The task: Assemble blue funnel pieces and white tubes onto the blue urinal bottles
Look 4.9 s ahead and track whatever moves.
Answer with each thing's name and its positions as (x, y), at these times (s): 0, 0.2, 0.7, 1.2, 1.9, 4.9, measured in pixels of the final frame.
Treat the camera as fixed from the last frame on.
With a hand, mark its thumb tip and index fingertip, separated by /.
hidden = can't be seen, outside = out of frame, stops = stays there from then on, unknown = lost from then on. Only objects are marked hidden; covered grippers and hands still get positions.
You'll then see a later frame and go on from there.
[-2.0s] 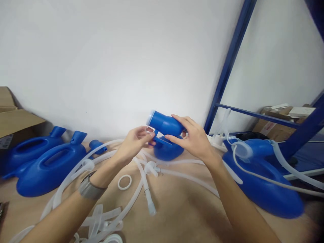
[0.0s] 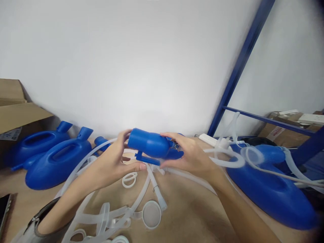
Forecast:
blue funnel piece with handle: (149, 144) (140, 146) (138, 147) (144, 152) (147, 152) hidden
blue urinal bottle: (173, 153) (173, 153) (173, 153) (173, 153) (173, 153) (175, 144)
translucent white tube: (228, 161) (232, 167) (231, 164) (225, 156) (227, 157) (196, 223)
left hand: (145, 162)/(137, 130) (143, 150)/(132, 131) (142, 145)/(128, 132) (153, 152)/(132, 142) (155, 158)/(135, 142) unknown
right hand: (158, 165)/(158, 135) (164, 153)/(159, 136) (171, 142)/(168, 145) (175, 145)/(170, 148) (171, 141)/(168, 139) (171, 151)/(170, 136)

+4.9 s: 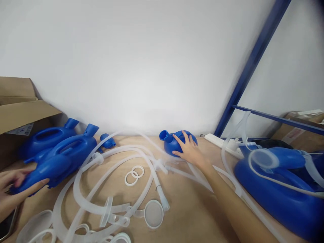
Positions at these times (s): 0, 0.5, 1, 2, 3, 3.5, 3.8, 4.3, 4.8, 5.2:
blue funnel piece with handle: hidden (74, 151) (64, 150) (73, 169) stops
blue urinal bottle: (179, 143) (184, 144) (185, 134) (136, 113) (138, 133) (150, 134) stops
blue funnel piece with handle: (281, 159) (281, 159) (281, 159) (281, 159) (281, 159) (281, 159) (281, 159) (224, 153) (202, 145) (200, 145)
blue urinal bottle: (283, 201) (283, 201) (283, 201) (283, 201) (283, 201) (283, 201) (265, 201) (232, 200) (215, 188) (215, 188)
blue urinal bottle: (71, 150) (92, 138) (95, 138) stops
translucent cap with strap: (265, 159) (265, 159) (265, 159) (265, 159) (265, 159) (265, 159) (265, 159) (208, 154) (185, 143) (185, 143)
translucent white tube: (228, 179) (228, 179) (228, 179) (212, 164) (230, 192) (209, 216) stops
right hand: (174, 150)/(174, 135) (175, 142)/(179, 136) (181, 136)/(183, 126) (175, 148)/(171, 147) (195, 167)/(191, 157) (259, 177)/(285, 163) (248, 183)/(263, 168) (212, 180)/(209, 163) (192, 150)/(196, 135) (192, 153)/(195, 136)

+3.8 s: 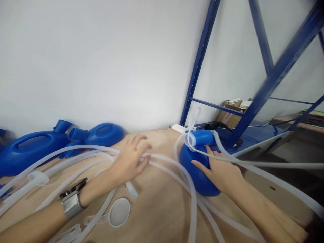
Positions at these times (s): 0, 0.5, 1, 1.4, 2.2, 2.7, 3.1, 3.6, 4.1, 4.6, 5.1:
blue funnel piece with handle: (201, 138) (171, 140) (158, 136) (156, 136) (146, 141) (144, 141) (157, 139) (139, 148) (114, 148) (108, 148) (110, 147)
blue urinal bottle: (198, 169) (176, 176) (166, 170) stops
translucent cap with strap: (191, 139) (159, 143) (145, 137) (145, 137) (125, 144) (106, 185) stops
white plastic ring: hidden hidden hidden hidden (133, 143) (129, 142) (109, 169) (86, 185) (51, 210) stops
translucent white tube: (273, 181) (273, 181) (273, 181) (273, 181) (273, 181) (273, 181) (267, 182) (271, 188) (259, 175) (258, 174) (257, 172)
left hand: (147, 154)/(151, 148) (166, 147)/(163, 133) (152, 142)/(151, 133) (153, 146)/(151, 143) (111, 149)/(116, 152) (122, 154)/(124, 151) (123, 172)/(111, 174) (140, 138)/(135, 123) (113, 136)/(114, 138) (116, 137)/(116, 138) (116, 133)/(116, 138)
right hand: (195, 158)/(205, 144) (169, 164)/(168, 150) (155, 141)/(158, 127) (156, 144)/(157, 128) (150, 148)/(147, 132) (146, 149)/(144, 130) (160, 148)/(154, 128) (144, 162)/(142, 132) (142, 142)/(143, 137) (145, 142)/(145, 138) (152, 134)/(147, 137)

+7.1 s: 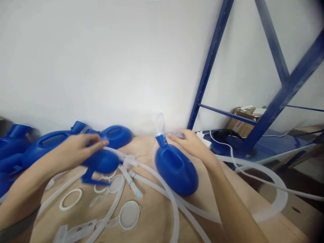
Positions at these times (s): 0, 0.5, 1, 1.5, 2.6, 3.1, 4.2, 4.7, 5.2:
blue funnel piece with handle: (102, 163) (101, 191) stops
blue urinal bottle: (176, 169) (174, 171) (175, 173) (177, 174) (176, 175) (176, 177) (177, 177) (128, 146) (145, 152)
white plastic ring: hidden hidden hidden (147, 145) (145, 150) (143, 151) hidden hidden hidden
translucent white tube: (278, 186) (265, 191) (265, 191) (272, 181) (245, 190) (245, 190) (244, 195) (224, 216) (219, 181)
left hand: (102, 141)/(102, 147) (132, 157)/(132, 146) (151, 139)/(151, 141) (105, 158)/(113, 150) (154, 146)/(141, 151) (152, 143)/(141, 152) (157, 173)/(155, 161) (104, 146)/(97, 136) unknown
right hand: (170, 134)/(178, 141) (159, 155)/(158, 143) (157, 159)/(155, 141) (159, 163)/(154, 144) (158, 167)/(154, 150) (159, 170)/(154, 154) (175, 134)/(176, 136) (179, 157)/(172, 149) (180, 186)/(172, 177)

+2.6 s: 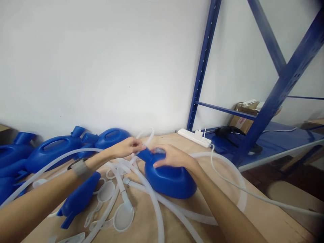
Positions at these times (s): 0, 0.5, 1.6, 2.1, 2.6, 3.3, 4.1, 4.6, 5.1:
blue funnel piece with handle: (81, 196) (81, 196) (81, 196) (81, 196) (81, 196) (81, 196) (89, 169) (68, 201) (70, 187)
blue urinal bottle: (170, 175) (170, 177) (170, 177) (121, 148) (139, 153) (164, 161) (162, 168) stops
white plastic ring: (139, 151) (137, 152) hidden hidden hidden hidden (104, 185) stops
translucent white tube: (241, 189) (241, 189) (240, 194) (219, 217) (216, 180) (186, 193) stops
left hand: (148, 147)/(136, 152) (146, 143)/(136, 153) (150, 173)/(149, 161) (96, 148)/(92, 139) unknown
right hand: (153, 167)/(149, 151) (153, 170)/(149, 155) (170, 134)/(171, 136) (173, 157)/(167, 149) (177, 187)/(169, 177) (154, 160)/(151, 147) (152, 161)/(149, 155) (152, 160)/(151, 153) (152, 160)/(152, 153)

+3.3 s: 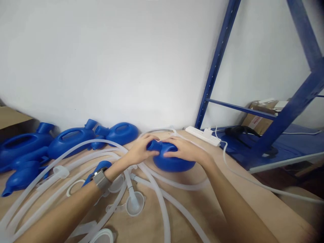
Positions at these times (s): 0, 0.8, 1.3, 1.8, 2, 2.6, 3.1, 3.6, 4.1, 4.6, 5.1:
blue funnel piece with handle: (99, 171) (105, 159) (85, 186) (87, 173) stops
blue urinal bottle: (173, 156) (171, 163) (172, 163) (172, 162) (172, 162) (172, 163) (175, 164) (176, 164) stops
white plastic ring: hidden (116, 175) (116, 175) (116, 175) (116, 175) (117, 167) (118, 160) (147, 152) stops
left hand: (159, 153)/(160, 140) (110, 166)/(113, 147) (92, 184)/(100, 162) (115, 179)/(128, 170) (113, 181)/(127, 170) unknown
right hand: (163, 155)/(160, 142) (161, 156)/(157, 150) (161, 155)/(159, 148) (161, 155)/(161, 148) (161, 155)/(161, 148) (161, 154)/(161, 148) (167, 161)/(161, 147) (167, 161)/(163, 149) (168, 162)/(164, 149) stops

